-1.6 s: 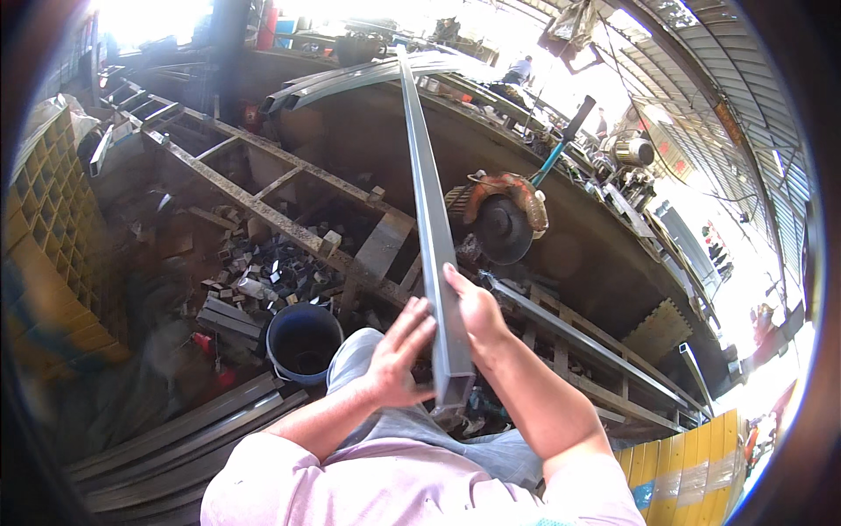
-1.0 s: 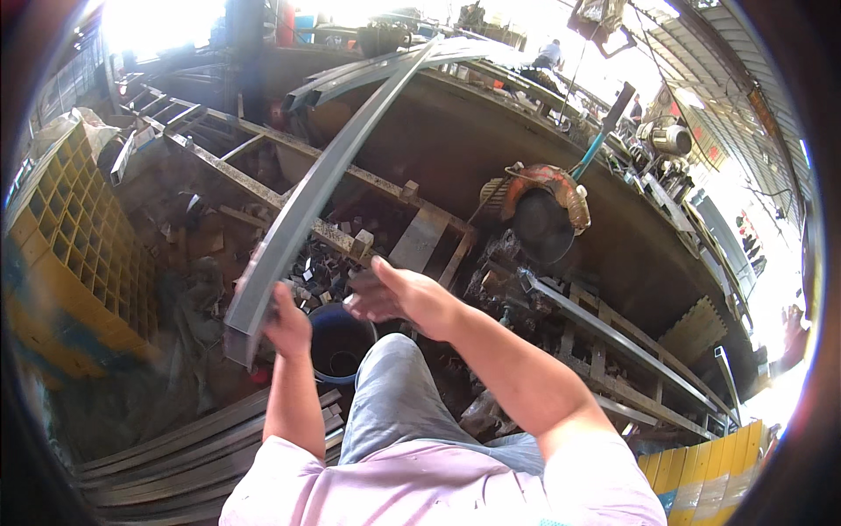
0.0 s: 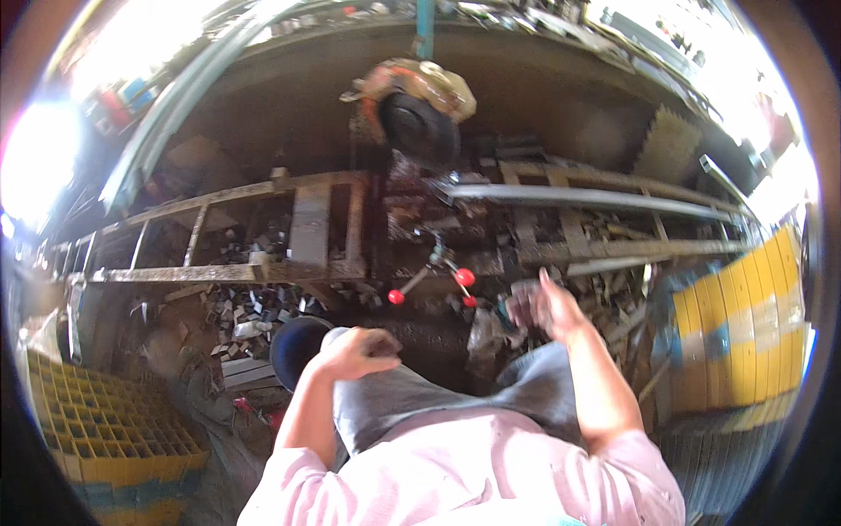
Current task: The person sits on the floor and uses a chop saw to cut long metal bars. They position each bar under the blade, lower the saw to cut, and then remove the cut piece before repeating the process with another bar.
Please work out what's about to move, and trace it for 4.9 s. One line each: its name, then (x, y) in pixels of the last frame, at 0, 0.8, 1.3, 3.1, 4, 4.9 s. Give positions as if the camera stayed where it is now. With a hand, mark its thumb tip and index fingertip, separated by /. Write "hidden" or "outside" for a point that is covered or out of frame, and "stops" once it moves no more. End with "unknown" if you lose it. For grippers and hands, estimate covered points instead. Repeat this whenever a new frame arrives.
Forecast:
grey rectangular metal tube: (594, 199) (599, 196) (644, 211) (341, 462) (277, 494) (321, 433)
left hand: (397, 364)/(391, 351) (355, 358)/(340, 349) (506, 239)/(514, 200) (317, 493)/(305, 479) (290, 478)/(279, 465) (338, 439)/(324, 439)
right hand: (545, 270)/(513, 292) (538, 190)/(532, 195) (570, 204)/(558, 210) (564, 125)/(549, 109) (365, 478)/(340, 461) (513, 327)/(491, 320)

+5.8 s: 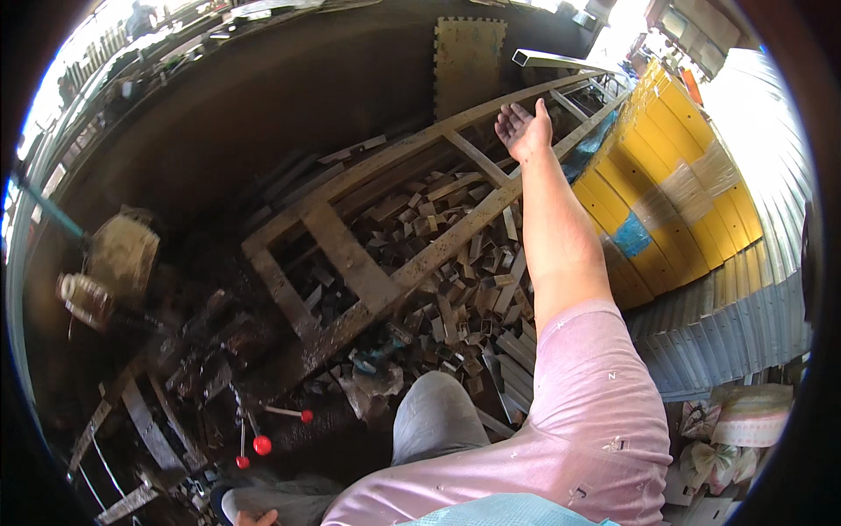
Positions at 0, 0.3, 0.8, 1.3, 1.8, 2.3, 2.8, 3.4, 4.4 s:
long silver metal tube: (568, 62) (568, 62) (568, 62) (585, 68) (586, 91) (538, 115) (444, 175) (371, 205) (339, 223)
left hand: (277, 512)/(269, 503) (261, 484)/(258, 483) (247, 457)/(244, 461) (248, 448)/(244, 454) (253, 469)/(252, 474) (280, 492)/(279, 489) outside/(275, 525) outside (272, 520)/(273, 518)
right hand: (540, 99)/(509, 103) (550, 75)/(519, 80) (542, 66)/(508, 65) (575, 75)/(548, 73) (569, 104)/(559, 108) (466, 157)/(447, 164) (442, 187)/(398, 180) (324, 218)/(322, 224) (291, 243)/(299, 262)

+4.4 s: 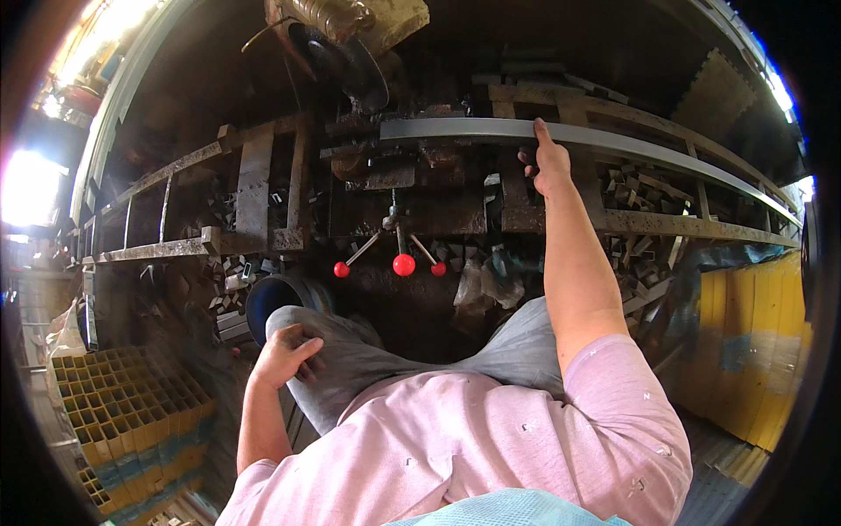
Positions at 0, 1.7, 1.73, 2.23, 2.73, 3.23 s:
long silver metal tube: (591, 137) (591, 141) (592, 140) (594, 141) (593, 143) (606, 145)
vise handwheel with three red knobs: (393, 221) (393, 221) (393, 221) (409, 230) (399, 229) (406, 215)
left hand: (320, 343)/(319, 340) (423, 278)/(410, 253) (438, 282)/(428, 256) (422, 297)/(419, 290) (497, 274)/(492, 263) (378, 228)/(363, 234)
right hand: (536, 118)/(529, 139) (530, 107)/(560, 92) (530, 108)/(560, 93) (527, 110)/(557, 97) (525, 111)/(555, 99) (443, 240)/(468, 224)

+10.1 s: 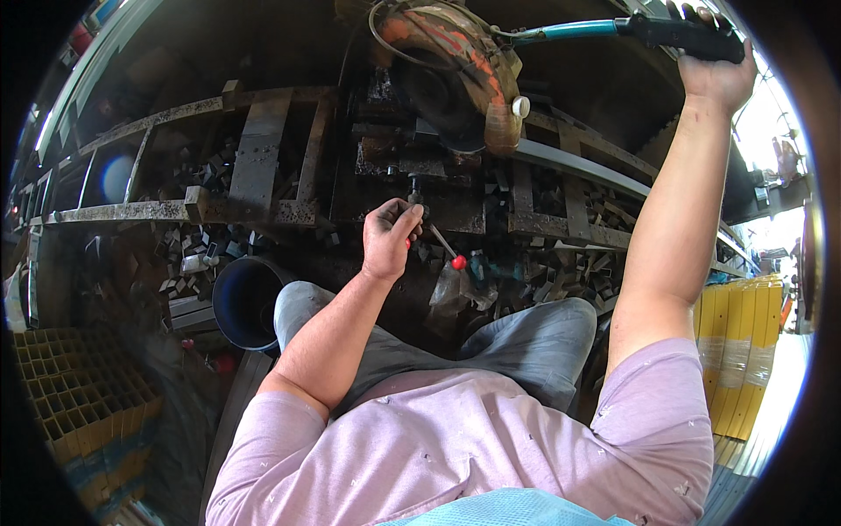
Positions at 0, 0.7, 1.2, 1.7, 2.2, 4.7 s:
orange chop saw head with teal lever: (453, 72) (457, 77) (456, 77) (457, 78) (456, 78) (433, 22)
left hand: (418, 205)/(418, 220) (419, 204)/(419, 219) (419, 204)/(419, 220) (419, 204)/(419, 220) (419, 204)/(419, 220) (442, 217)/(435, 232)

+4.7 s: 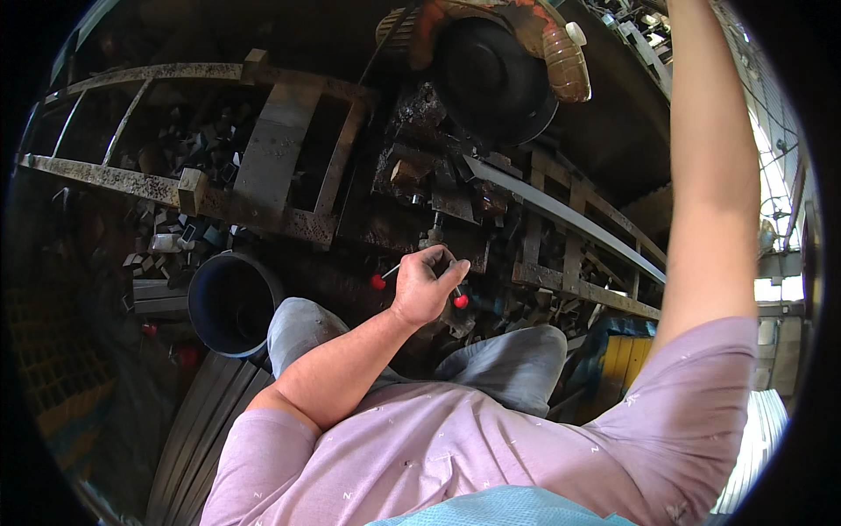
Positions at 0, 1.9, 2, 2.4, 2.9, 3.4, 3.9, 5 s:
vise handwheel with three red knobs: (431, 243) (427, 245) (428, 243) (408, 237) (410, 239) (411, 239) (417, 242) (401, 236)
orange chop saw head with teal lever: (497, 59) (535, 72) stops
left hand: (462, 262)/(450, 274) (426, 260)/(423, 246) (439, 266)/(437, 245) (399, 272)/(382, 253) (371, 270)/(356, 258) (363, 259)/(334, 256) (364, 258)/(340, 254) (428, 277)/(422, 283)

